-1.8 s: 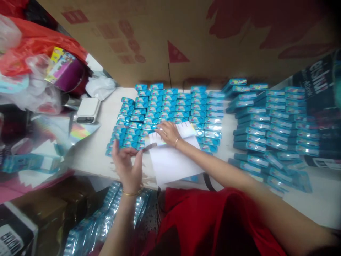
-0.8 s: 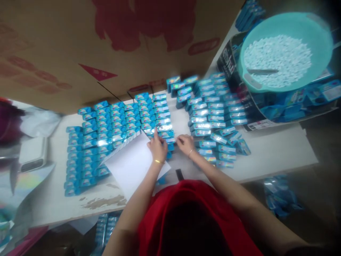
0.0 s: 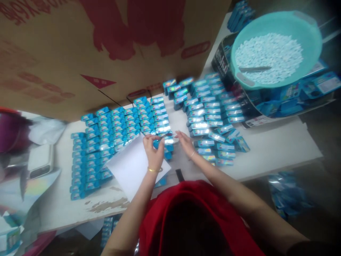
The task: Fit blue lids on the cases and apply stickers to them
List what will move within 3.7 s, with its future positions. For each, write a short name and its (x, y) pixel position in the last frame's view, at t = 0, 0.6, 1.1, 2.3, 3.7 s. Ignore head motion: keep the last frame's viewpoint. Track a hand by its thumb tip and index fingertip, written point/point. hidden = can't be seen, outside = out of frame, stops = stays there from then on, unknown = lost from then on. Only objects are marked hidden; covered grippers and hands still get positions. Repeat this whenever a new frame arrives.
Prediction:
holographic sticker sheet with white backing: (135, 165) (135, 165) (135, 165) (147, 172) (122, 178)
holographic sticker strip: hidden hidden hidden (123, 188) (137, 183)
left hand: (162, 139)/(160, 140) (164, 136)/(163, 138) (164, 137)/(165, 136) (114, 182)/(114, 180) (131, 186)/(130, 187)
right hand: (178, 134)/(175, 135) (175, 133)/(175, 136) (179, 141)/(173, 137) (122, 174)/(115, 170) (140, 183)/(147, 183)

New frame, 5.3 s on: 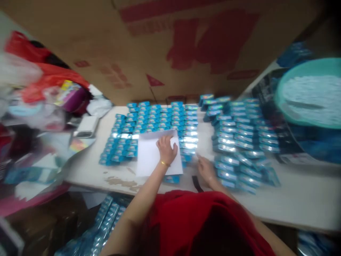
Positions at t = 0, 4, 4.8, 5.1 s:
holographic sticker sheet with white backing: (158, 153) (114, 159) (125, 170) (132, 157)
left hand: (174, 143)/(173, 136) (109, 165)/(115, 156) (128, 144)/(129, 144) (136, 136)/(139, 133)

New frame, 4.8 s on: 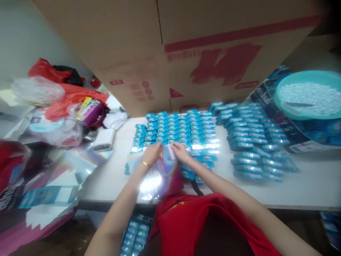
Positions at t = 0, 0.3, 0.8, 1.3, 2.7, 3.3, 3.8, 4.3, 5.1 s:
holographic sticker sheet with white backing: (160, 174) (161, 162) (157, 152) (159, 150) (159, 150) (161, 151) (160, 152) (162, 150) (168, 149)
holographic sticker strip: hidden hidden (168, 138) (207, 154) (214, 154) hidden hidden hidden hidden
holographic sticker strip: hidden hidden hidden hidden hidden hidden hidden (169, 143) (214, 163)
left hand: (163, 147)/(162, 148) (166, 140)/(167, 138) (169, 138)/(169, 139) (202, 152)/(197, 154) (210, 155)/(206, 152) (169, 132)/(170, 130) (167, 134)/(167, 134) (170, 144)/(169, 145) (209, 163)/(209, 165)
right hand: (169, 144)/(171, 149) (169, 135)/(170, 139) (171, 128)/(172, 131) (213, 153)/(211, 157) (221, 155)/(220, 156) (187, 144)/(183, 139) (175, 145)/(171, 141) (175, 144)/(172, 140) (221, 163)/(222, 169)

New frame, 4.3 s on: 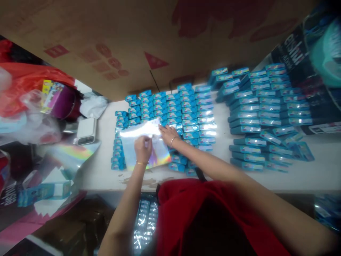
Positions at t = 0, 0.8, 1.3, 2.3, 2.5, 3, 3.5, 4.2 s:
holographic sticker sheet with white backing: (145, 144) (149, 145) (149, 145) (147, 150) (162, 147) (161, 141) (161, 141) (165, 145)
holographic sticker strip: (151, 137) (206, 157) (204, 155) hidden hidden hidden hidden hidden
left hand: (152, 138)/(151, 140) (201, 158)/(200, 160) (199, 155)/(196, 153) (143, 123)/(143, 125) (152, 120)/(152, 120) (161, 120)/(162, 119) (164, 126)/(164, 127) (201, 165)/(198, 167)
right hand: (161, 136)/(158, 131) (214, 158)/(215, 163) (212, 156)/(210, 152) (185, 143)/(183, 144) (187, 132)/(184, 128) (170, 130)/(167, 122) (169, 129)/(167, 122) (215, 167)/(216, 171)

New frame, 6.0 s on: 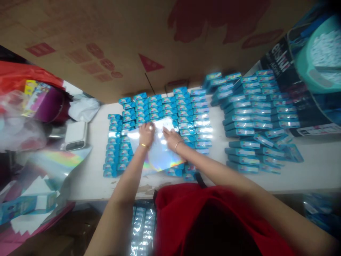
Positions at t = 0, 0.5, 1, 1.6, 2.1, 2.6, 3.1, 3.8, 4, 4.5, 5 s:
holographic sticker strip: (151, 128) (172, 159) (199, 181) (198, 177) (201, 175) hidden hidden hidden hidden hidden hidden
holographic sticker strip: hidden hidden hidden hidden hidden hidden hidden (153, 166) (180, 180) (180, 174) (178, 173)
left hand: (155, 129)/(157, 128) (165, 163)/(161, 164) (191, 180)/(190, 182) (192, 183)/(192, 175) (196, 182)/(200, 179) (147, 135)/(148, 128) (149, 127)/(151, 126) (156, 163)/(151, 164) (172, 179)/(168, 180) (173, 174)/(172, 175) (173, 172)/(169, 170)
right hand: (169, 140)/(161, 132) (182, 150)/(176, 153) (208, 181)/(210, 184) (206, 177)/(201, 172) (208, 179)/(206, 180) (180, 151)/(175, 144) (161, 135)/(156, 130) (171, 143)/(167, 140) (188, 173)/(185, 177) (187, 174)/(189, 176) (186, 175)/(187, 171)

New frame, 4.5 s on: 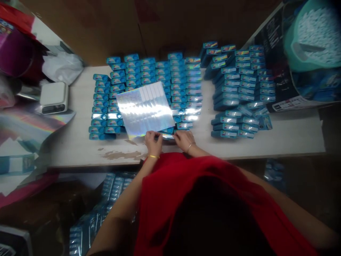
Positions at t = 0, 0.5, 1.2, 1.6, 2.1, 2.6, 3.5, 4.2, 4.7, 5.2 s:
row of blue cases with stickers: (194, 89) (194, 89) (194, 89) (194, 89) (190, 91) (190, 89) (193, 90) (203, 84) (216, 81) (216, 86)
left hand: (161, 135)/(160, 136) (161, 134)/(158, 133) (165, 142)/(170, 136) (167, 143)/(171, 141) (198, 113)/(197, 88) (201, 110)/(200, 86) (205, 112)/(207, 88) (210, 107)/(215, 85) (223, 104)/(222, 87) (185, 143)/(189, 123)
right hand: (174, 136)/(175, 138) (173, 137)/(175, 135) (177, 140)/(175, 140) (177, 142)/(175, 141) (199, 66)/(203, 58) (188, 61)/(188, 54) (189, 63)/(189, 56) (196, 66)/(194, 58) (216, 67)/(220, 52) (194, 118)/(193, 112)

